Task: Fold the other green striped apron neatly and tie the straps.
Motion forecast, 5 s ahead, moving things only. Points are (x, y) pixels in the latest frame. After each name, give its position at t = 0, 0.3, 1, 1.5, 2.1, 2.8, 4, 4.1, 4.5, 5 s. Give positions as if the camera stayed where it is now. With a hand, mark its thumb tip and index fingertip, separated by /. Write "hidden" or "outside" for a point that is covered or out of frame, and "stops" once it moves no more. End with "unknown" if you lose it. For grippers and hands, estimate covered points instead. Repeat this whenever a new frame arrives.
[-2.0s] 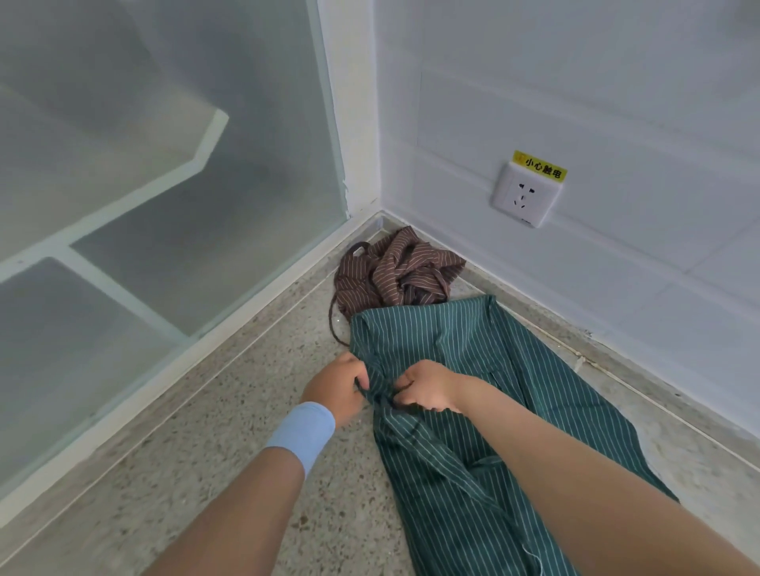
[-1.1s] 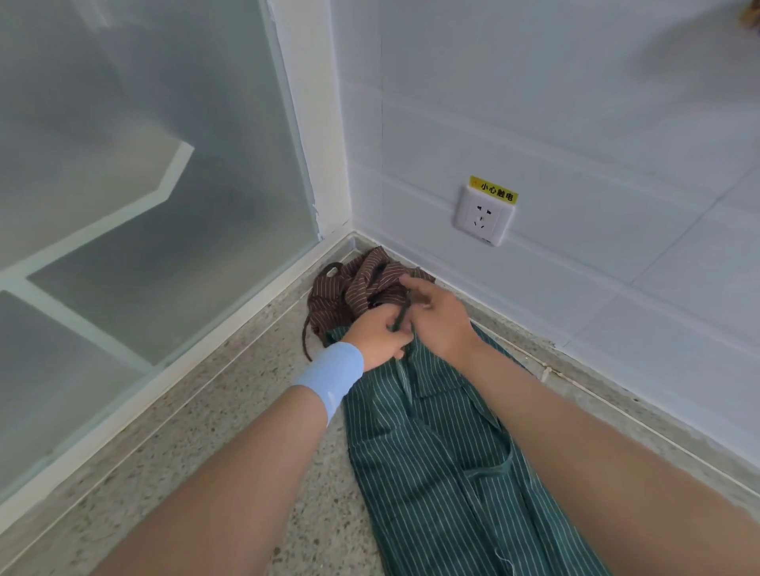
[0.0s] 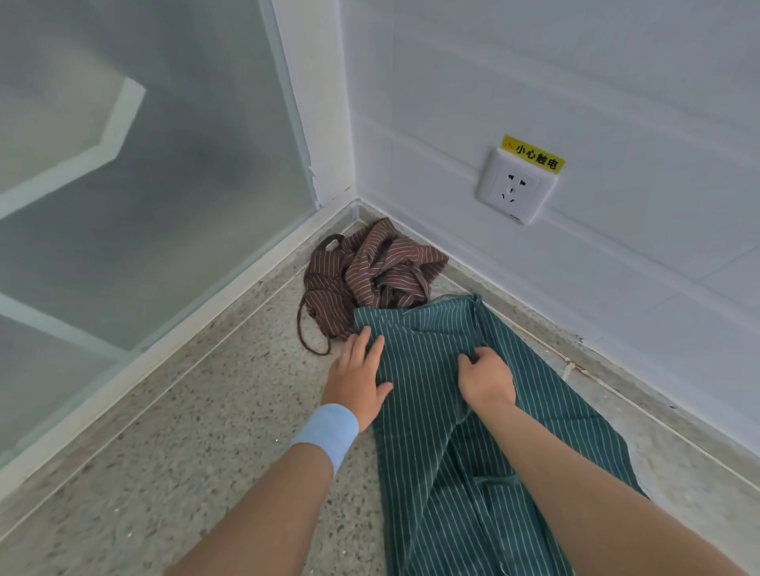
green striped apron: (473, 445) (473, 446) (472, 471) (477, 507) (444, 515) (448, 474) (436, 444) (433, 445) (429, 441) (438, 450)
left hand: (388, 377)/(378, 331) (377, 381)/(382, 340) (423, 573)/(430, 543) outside/(379, 574) (361, 540)/(363, 511) (397, 376)/(400, 343) (421, 253)/(412, 229) (404, 245)/(397, 214) (334, 324)/(343, 316) (367, 358)/(357, 318)
right hand: (467, 353)/(478, 347) (459, 368)/(470, 358) (479, 514)/(488, 502) outside (481, 568)/(459, 532) (475, 388)/(475, 377) (408, 361)/(413, 365) (415, 370)/(423, 379) (440, 393)/(437, 401) (453, 370)/(459, 377)

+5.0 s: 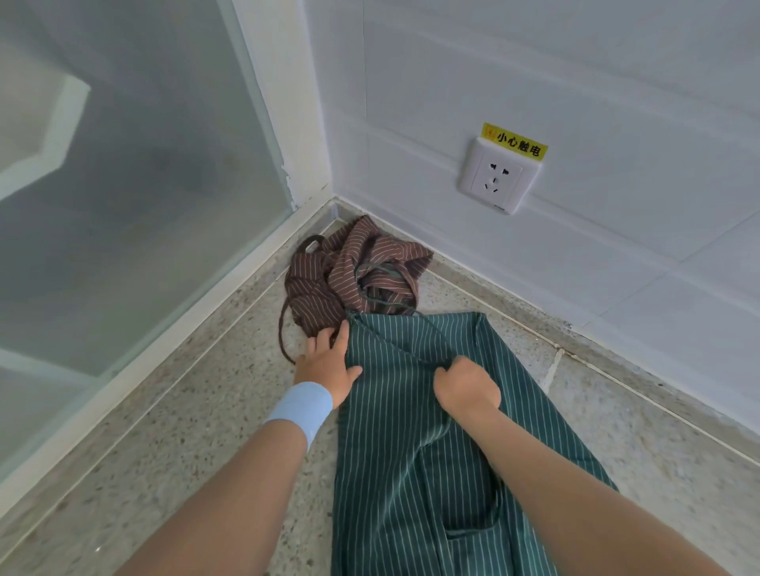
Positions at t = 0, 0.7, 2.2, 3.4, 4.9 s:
green striped apron: (437, 451) (461, 501) (454, 534) (408, 497) (394, 480)
left hand: (357, 363)/(344, 321) outside/(372, 543) (517, 546)/(492, 531) (393, 480)/(392, 438) (375, 545)/(381, 502)
right hand: (446, 367)/(453, 374) (442, 562)/(446, 561) outside (479, 422)/(494, 453) (409, 511)/(399, 460)

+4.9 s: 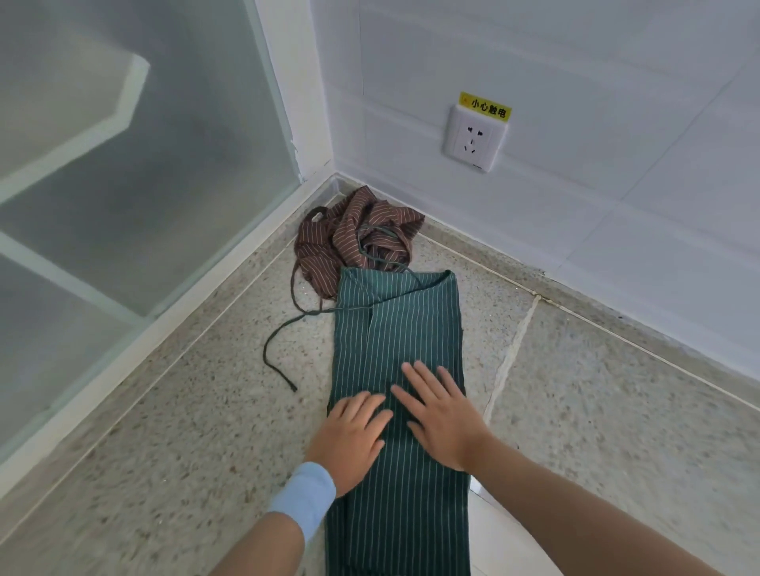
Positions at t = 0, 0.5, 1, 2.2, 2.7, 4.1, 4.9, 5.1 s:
green striped apron: (395, 398) (404, 428) (412, 430) (409, 417) (398, 386) (398, 389) (395, 410) (400, 396)
left hand: (381, 447)/(385, 417) (395, 564)/(399, 472) (428, 528)/(428, 477) (369, 415)/(345, 380) (315, 346)/(307, 329) (366, 468)/(367, 437) (341, 393)/(337, 401) (385, 405)/(388, 380)
right hand: (409, 421)/(399, 383) (465, 498)/(482, 493) (469, 498)/(440, 463) (475, 408)/(456, 396) (456, 339)/(447, 332) (463, 454)/(432, 412) (441, 362)/(435, 355) (431, 350)/(430, 347)

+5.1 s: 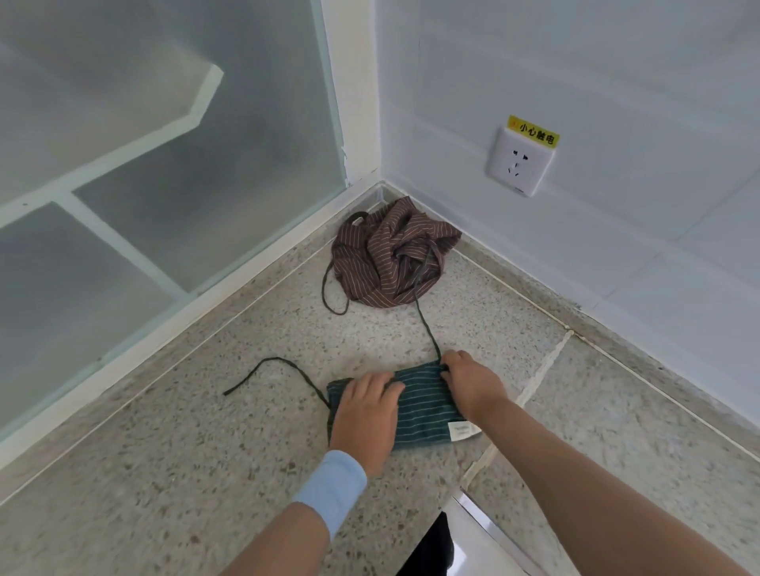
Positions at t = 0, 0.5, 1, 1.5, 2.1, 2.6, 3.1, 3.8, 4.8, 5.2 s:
green striped apron: (407, 406) (396, 404) (392, 406) (403, 408) (401, 397) (403, 390) (398, 381) (403, 375) (405, 395) (425, 411)
left hand: (390, 413)/(397, 389) (392, 418)/(380, 392) (369, 422)/(363, 384) (383, 459)/(383, 435) (363, 406)/(353, 404) (384, 441)/(389, 421) (364, 413)/(367, 404) (388, 403)/(402, 368) (404, 399)/(410, 390) (448, 417)/(464, 392)
right hand: (446, 367)/(446, 363) (407, 405)/(409, 368) (421, 395)/(426, 359) (423, 457)/(429, 437) (435, 403)/(449, 408) (434, 422)/(423, 409) (439, 398)/(429, 387) (430, 372)/(412, 349) (462, 372)/(426, 341) (468, 358)/(457, 330)

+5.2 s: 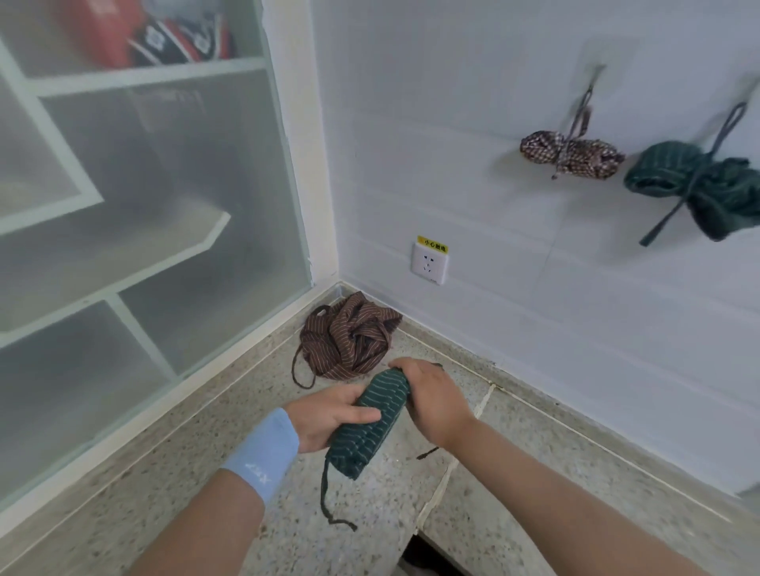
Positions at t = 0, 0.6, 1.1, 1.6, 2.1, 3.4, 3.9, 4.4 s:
green striped apron: (370, 424) (379, 382) (375, 338) (351, 313) (358, 363) (370, 389) (361, 404) (331, 389)
left hand: (383, 417)/(395, 406) (398, 368)/(395, 343) (391, 357)/(369, 310) (363, 338)/(335, 292) (360, 386)/(358, 355) (357, 350)/(346, 386) (352, 382)/(332, 407) (312, 342)/(325, 366)
right hand: (399, 386)/(389, 367) (387, 335)/(371, 343) (373, 306)/(371, 304) (371, 341)/(365, 360) (387, 343)/(383, 349) (392, 392)/(380, 391) (365, 371)/(370, 381) (336, 340)/(329, 331)

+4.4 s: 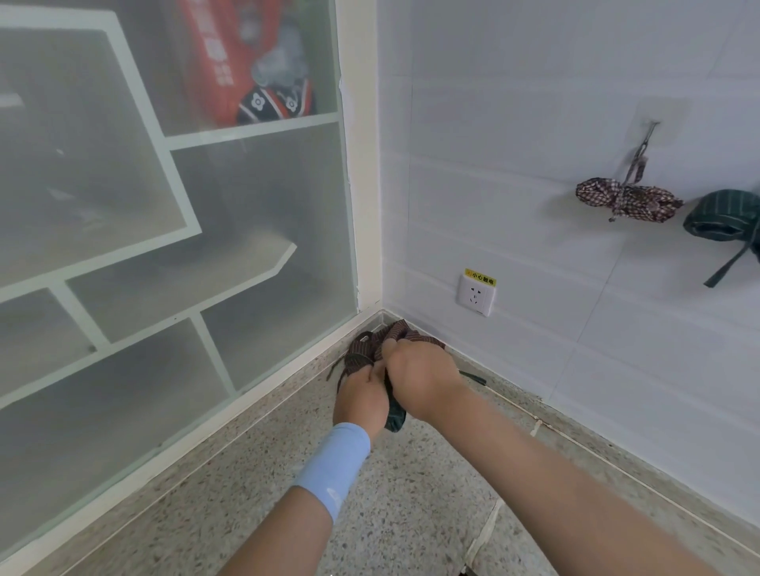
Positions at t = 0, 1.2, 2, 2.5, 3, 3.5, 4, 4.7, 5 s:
green striped apron: (394, 410) (374, 555) (389, 484) (397, 492) (410, 483) (404, 478) (405, 471) (407, 468) (409, 466)
left hand: (376, 365)/(389, 388) (382, 528)/(377, 487) (375, 541)/(385, 492) (358, 474)/(371, 467) (386, 496)/(393, 485) (344, 514)/(349, 492) (390, 501)/(393, 484) (373, 476)/(374, 462) (380, 515)/(388, 493)
right hand: (401, 364)/(393, 355) (400, 490)/(416, 459) (429, 526)/(407, 476) (436, 467)/(430, 464) (462, 484)/(443, 465) (439, 497)/(431, 478) (440, 498)/(430, 478) (451, 473)/(438, 448) (440, 480)/(432, 469)

